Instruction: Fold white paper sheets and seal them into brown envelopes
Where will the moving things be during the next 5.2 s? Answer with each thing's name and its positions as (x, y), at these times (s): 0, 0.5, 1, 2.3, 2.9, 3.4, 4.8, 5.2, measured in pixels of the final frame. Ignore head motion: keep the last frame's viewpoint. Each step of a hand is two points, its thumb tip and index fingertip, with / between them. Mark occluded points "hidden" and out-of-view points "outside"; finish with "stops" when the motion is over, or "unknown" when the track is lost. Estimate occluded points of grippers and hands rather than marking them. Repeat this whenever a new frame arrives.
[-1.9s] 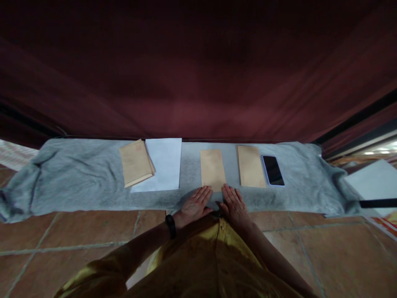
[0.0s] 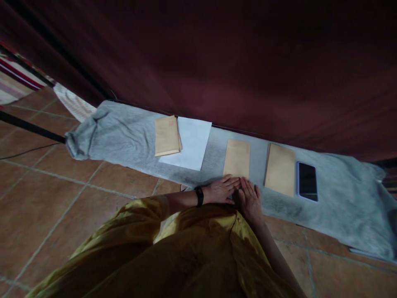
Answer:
brown envelope: (237, 160) (237, 161) (237, 161) (238, 156) (236, 161) (236, 160) (237, 161) (240, 152)
left hand: (234, 204)/(241, 188) (233, 206)/(239, 186) (225, 200)/(228, 182) (243, 172)/(245, 162) (249, 169)/(251, 158) (235, 198)/(243, 184) (241, 183)/(245, 183) (234, 162)/(228, 163)
right hand: (241, 193)/(241, 180) (238, 194)/(241, 181) (244, 194)/(246, 182) (243, 185)/(244, 176) (241, 189)/(239, 179) (246, 186)/(243, 179) (252, 178)/(247, 175) (255, 175)/(248, 174)

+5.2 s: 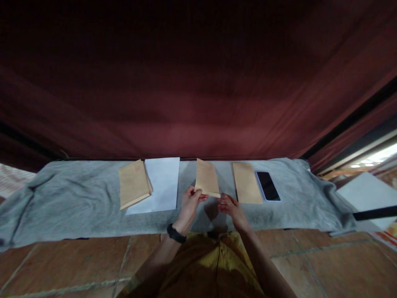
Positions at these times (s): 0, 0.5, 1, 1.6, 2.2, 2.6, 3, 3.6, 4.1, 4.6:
brown envelope: (207, 179) (209, 187) stops
left hand: (204, 189)/(200, 192) (205, 209)/(204, 216) (211, 213)/(214, 200) (220, 182)/(216, 172) (219, 203)/(220, 191) (212, 226)/(215, 207) (212, 227)/(215, 208) (212, 226)/(214, 207) (206, 219)/(203, 203) (204, 205)/(196, 190)
right hand: (225, 196)/(221, 196) (223, 205)/(222, 197) (216, 217)/(212, 205) (213, 219)/(211, 205) (213, 219)/(213, 206) (218, 215)/(213, 204) (210, 187)/(210, 177) (213, 200)/(212, 190) (213, 221)/(212, 206) (211, 218)/(210, 206)

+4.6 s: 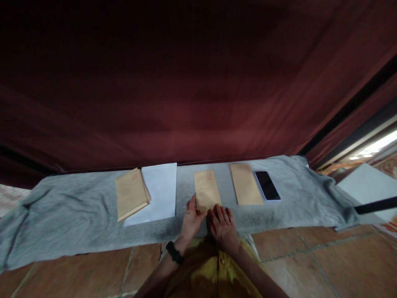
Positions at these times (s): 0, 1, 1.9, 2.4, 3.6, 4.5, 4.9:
left hand: (203, 211)/(195, 196) (206, 211)/(201, 196) (220, 186)/(218, 176) (220, 206)/(220, 193) (217, 227)/(214, 211) (204, 205)/(205, 211) (214, 223)/(216, 229)

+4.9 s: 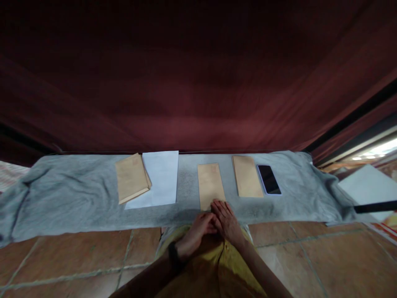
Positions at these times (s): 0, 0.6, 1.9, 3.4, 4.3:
brown envelope: (211, 185) (211, 186) (212, 182) hidden (247, 175)
left hand: (215, 212)/(216, 217) (222, 180)/(220, 169) (212, 196)/(209, 189) (218, 213)/(219, 212) (237, 204)/(240, 191)
right hand: (214, 218)/(211, 204) (217, 218)/(213, 204) (220, 208)/(218, 193) unknown

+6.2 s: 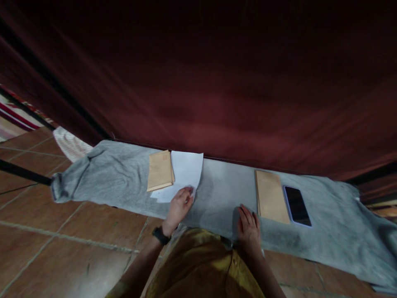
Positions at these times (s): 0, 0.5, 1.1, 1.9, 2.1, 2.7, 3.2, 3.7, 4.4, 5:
white paper sheet: (182, 177) (226, 191) stops
left hand: (191, 197)/(192, 198) (235, 225)/(240, 223) (226, 214)/(226, 200) (219, 192)/(218, 181) (218, 183)/(214, 173) (221, 177)/(220, 169) (215, 178)/(212, 169) (222, 210)/(225, 195) (218, 215)/(213, 198) (215, 214)/(213, 199)
right hand: (241, 222)/(238, 209) (243, 208)/(241, 204) (243, 208)/(239, 202) (227, 196)/(230, 186) (229, 196)/(233, 187) (228, 174)/(230, 167) (233, 175)/(240, 169) (220, 199)/(221, 188) (233, 214)/(240, 200) (227, 213)/(232, 199)

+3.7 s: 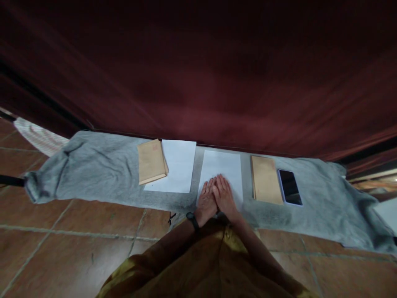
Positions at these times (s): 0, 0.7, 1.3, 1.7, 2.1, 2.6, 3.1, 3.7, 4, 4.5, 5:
left hand: (218, 197)/(220, 183) (214, 202)/(209, 186) (211, 202)/(208, 187) (219, 193)/(221, 180) (212, 189)/(208, 177) (220, 171)/(222, 162) (213, 165)/(208, 156) (216, 166)/(214, 156) (221, 164)/(219, 155) (216, 181)/(216, 170) (216, 193)/(217, 181)
right hand: (216, 187)/(216, 176) (229, 200)/(236, 186) (223, 200)/(228, 187) (225, 193)/(226, 182) (227, 190)/(233, 179) (222, 169)/(222, 162) (228, 164)/(233, 157) (228, 163)/(233, 155) (228, 162)/(233, 155) (228, 162)/(233, 155) (219, 185)/(219, 175)

